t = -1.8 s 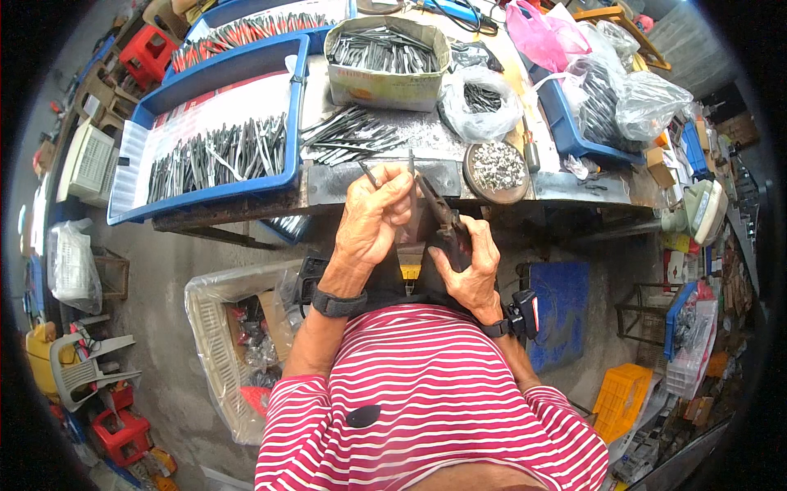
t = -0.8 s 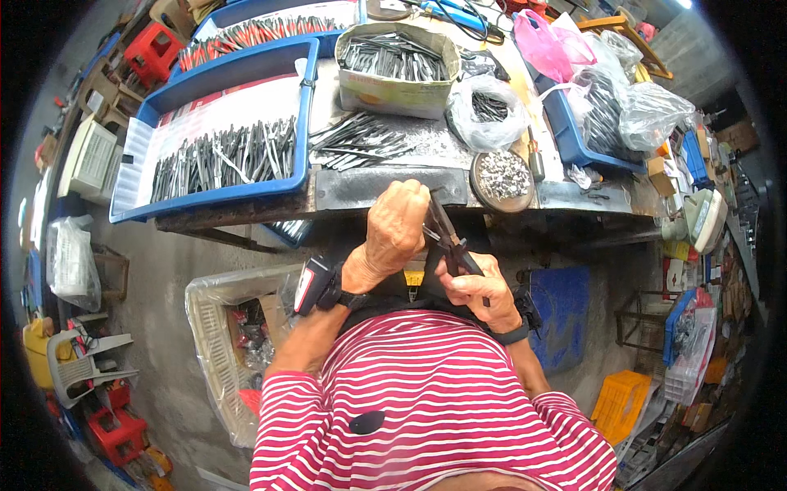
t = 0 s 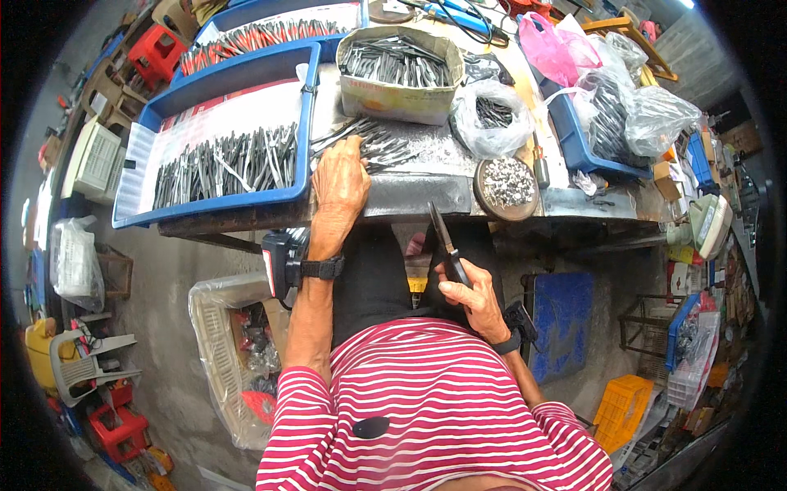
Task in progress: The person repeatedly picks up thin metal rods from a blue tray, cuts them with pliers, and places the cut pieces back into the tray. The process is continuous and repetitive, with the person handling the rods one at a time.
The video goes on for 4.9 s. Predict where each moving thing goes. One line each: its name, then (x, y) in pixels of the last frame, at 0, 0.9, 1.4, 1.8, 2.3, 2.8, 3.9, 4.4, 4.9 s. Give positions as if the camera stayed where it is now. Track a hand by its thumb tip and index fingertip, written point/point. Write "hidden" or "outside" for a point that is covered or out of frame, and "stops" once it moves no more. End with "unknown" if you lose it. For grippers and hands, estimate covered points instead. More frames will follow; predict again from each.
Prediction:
black-handled pliers: (448, 248) (453, 233) (442, 235) (447, 247) (457, 258) (451, 245) (463, 238) (458, 239) (458, 246)
bunch of thin metal rods: (342, 157) (366, 182) (393, 215) (397, 217) (422, 245) (349, 163) (404, 194) (397, 206) (423, 218)
left hand: (360, 159)/(356, 144) (388, 173)/(385, 167) (400, 196)/(408, 195) (409, 202)/(412, 200) (420, 228)/(429, 206) (362, 160)/(361, 143) (425, 189)/(432, 188) (421, 200)/(425, 196) (432, 204)/(429, 194)
right hand: (443, 283)/(441, 273) (440, 264)/(459, 235) (443, 265)/(464, 231) (440, 272)/(458, 241) (466, 295)/(445, 285) (448, 286)/(444, 271) (448, 269)/(471, 237) (452, 263)/(475, 233) (449, 286)/(451, 266)

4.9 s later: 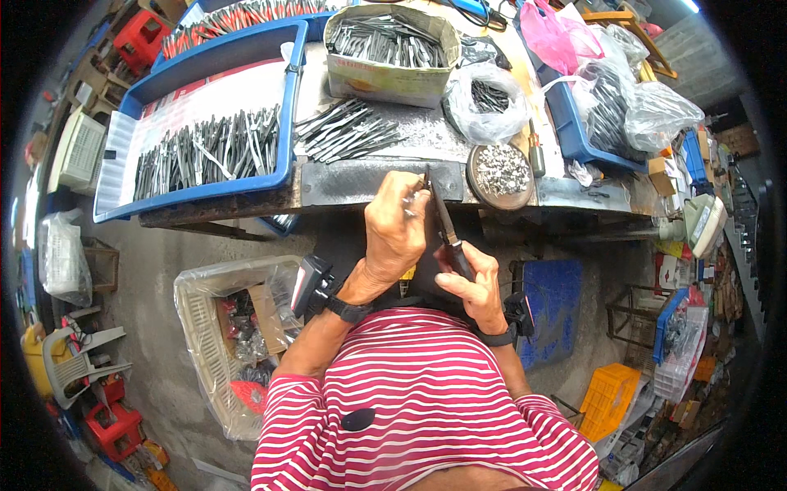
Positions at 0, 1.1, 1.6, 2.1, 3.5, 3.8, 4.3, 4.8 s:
bunch of thin metal rods: (413, 206) (336, 131) (352, 125) (375, 170) (438, 227) (362, 139) (356, 122) (379, 132)
left hand: (423, 191)/(420, 181) (350, 135)/(344, 132) (354, 127)/(356, 108) (415, 176)/(410, 168) (429, 208)/(437, 182) (357, 148)/(362, 133) (356, 138)/(361, 129) (379, 138)/(382, 118)
right hand: (439, 277)/(442, 255) (436, 273)/(445, 247) (437, 266)/(447, 241) (436, 257)/(455, 225) (464, 281)/(443, 266) (452, 270)/(446, 253) (440, 271)/(443, 253) (436, 264)/(449, 235)

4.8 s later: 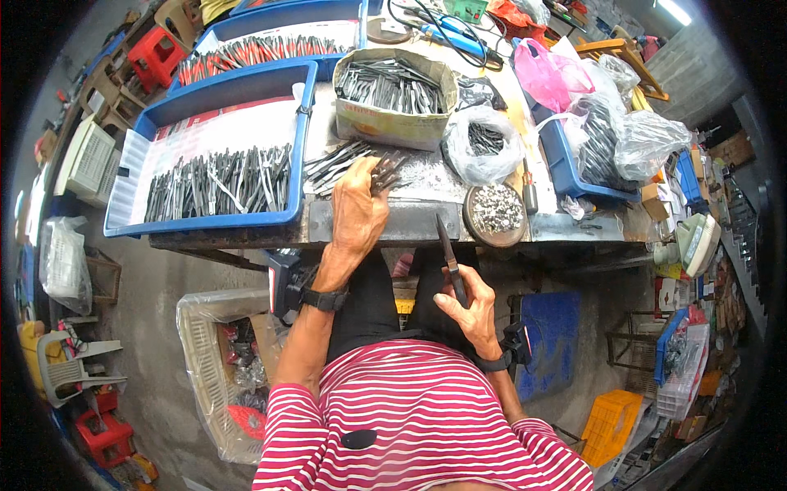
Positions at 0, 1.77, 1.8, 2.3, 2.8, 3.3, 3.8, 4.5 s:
black-handled pliers: (450, 261) (459, 267) (460, 266) (457, 268) (445, 277) (442, 277) (443, 276) (432, 276)
bunch of thin metal rods: (382, 174) (386, 220) (369, 214) (155, 156) (161, 178) hidden hidden hidden
left hand: (382, 180)/(386, 161) (406, 216)/(403, 208) (393, 209)/(391, 205) (161, 128)/(167, 129) (159, 178)/(154, 174) (208, 157)/(208, 140) (388, 188)/(391, 182) (376, 175)/(377, 165)
right hand: (434, 298)/(447, 271) (464, 307)/(445, 288) (465, 305)/(446, 287) (458, 302)/(445, 286) (445, 312)/(437, 296) (438, 312)/(434, 295) (437, 313)/(436, 295) (423, 312)/(429, 284)

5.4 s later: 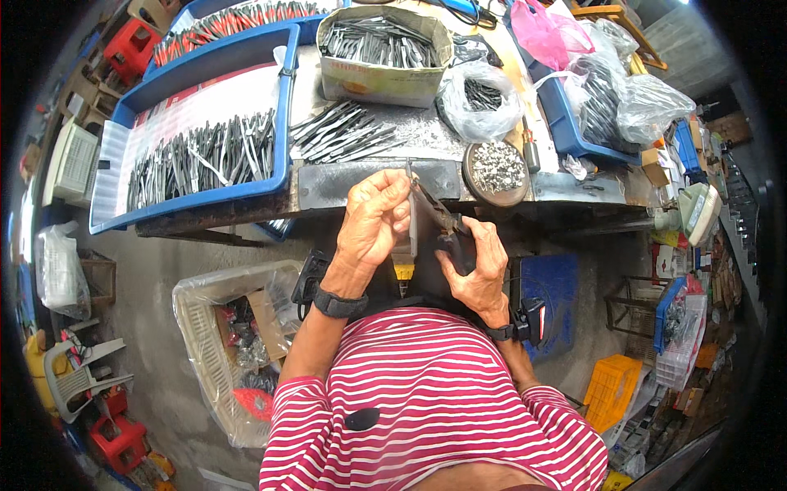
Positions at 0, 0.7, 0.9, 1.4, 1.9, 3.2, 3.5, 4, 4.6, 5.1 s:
black-handled pliers: (445, 225) (446, 234) (458, 243) (446, 230) (445, 235) (450, 225) (444, 231) (447, 232) (450, 232) (453, 236)
bunch of thin metal rods: (412, 209) (416, 191) (433, 195) (360, 128) (364, 130) (402, 188) (400, 192) (400, 195) (402, 201) (414, 198)
left hand: (400, 179)/(410, 181) (414, 187)/(407, 181) (427, 204)/(430, 185) (374, 139)/(372, 128) (373, 144)/(372, 134) (408, 173)/(415, 173) (412, 179)/(413, 175) (410, 179)/(411, 176) (407, 185)/(413, 183) (424, 187)/(416, 185)
right hand: (444, 250)/(464, 217) (440, 279)/(443, 259) (462, 284)/(447, 268) (442, 270)/(438, 254) (439, 273)/(437, 256) (442, 249)/(465, 219) (434, 260)/(452, 230) (437, 261)/(459, 229) (443, 253)/(463, 225) (446, 276)/(445, 255)

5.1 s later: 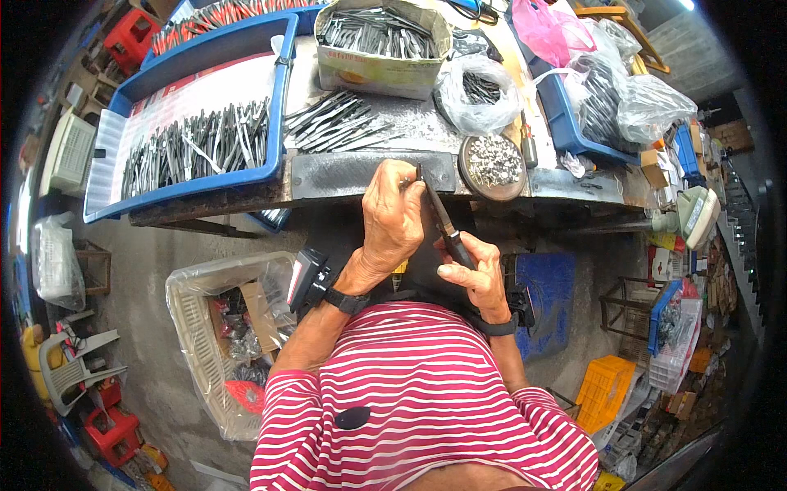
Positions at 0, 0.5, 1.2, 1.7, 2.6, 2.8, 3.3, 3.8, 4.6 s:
black-handled pliers: (448, 230) (457, 224) (452, 224) (453, 216) (446, 214) (441, 214) (440, 215) (444, 225) (454, 219)
bunch of thin metal rods: (408, 189) (341, 125) (359, 117) (387, 158) (392, 186) (389, 188) (388, 191) (398, 188) (368, 112)
left hand: (419, 178)/(411, 176) (355, 118)/(362, 127) (370, 123)/(367, 117) (398, 152)/(401, 154) (393, 168)/(399, 175) (393, 168)/(403, 175) (393, 175)/(400, 178) (412, 178)/(404, 171) (377, 113)/(369, 107)
right hand: (440, 270)/(439, 249) (439, 256)/(456, 230) (438, 256)/(454, 229) (439, 241)/(463, 213) (439, 239)/(465, 208) (439, 238)/(463, 206) (442, 236)/(461, 208) (431, 265)/(437, 241) (445, 257)/(443, 241)

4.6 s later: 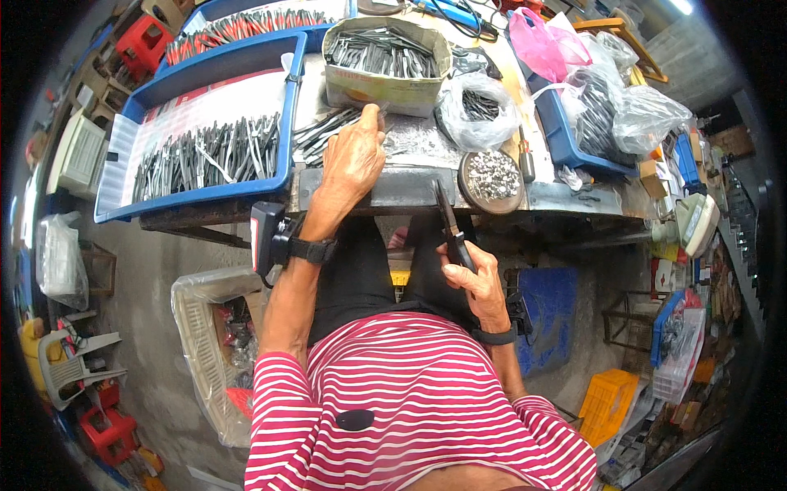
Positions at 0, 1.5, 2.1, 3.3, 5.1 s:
bunch of thin metal rods: (373, 129) (381, 185) (401, 197) (338, 135) (374, 178)
left hand: (381, 129)/(373, 124) (403, 176)/(399, 171) (418, 185)/(410, 176) (348, 142)/(345, 131) (414, 197)/(406, 186)
right hand: (445, 268)/(443, 253) (441, 245)/(465, 215) (436, 274)/(442, 247) (442, 264)/(444, 250) (440, 258)/(454, 230)

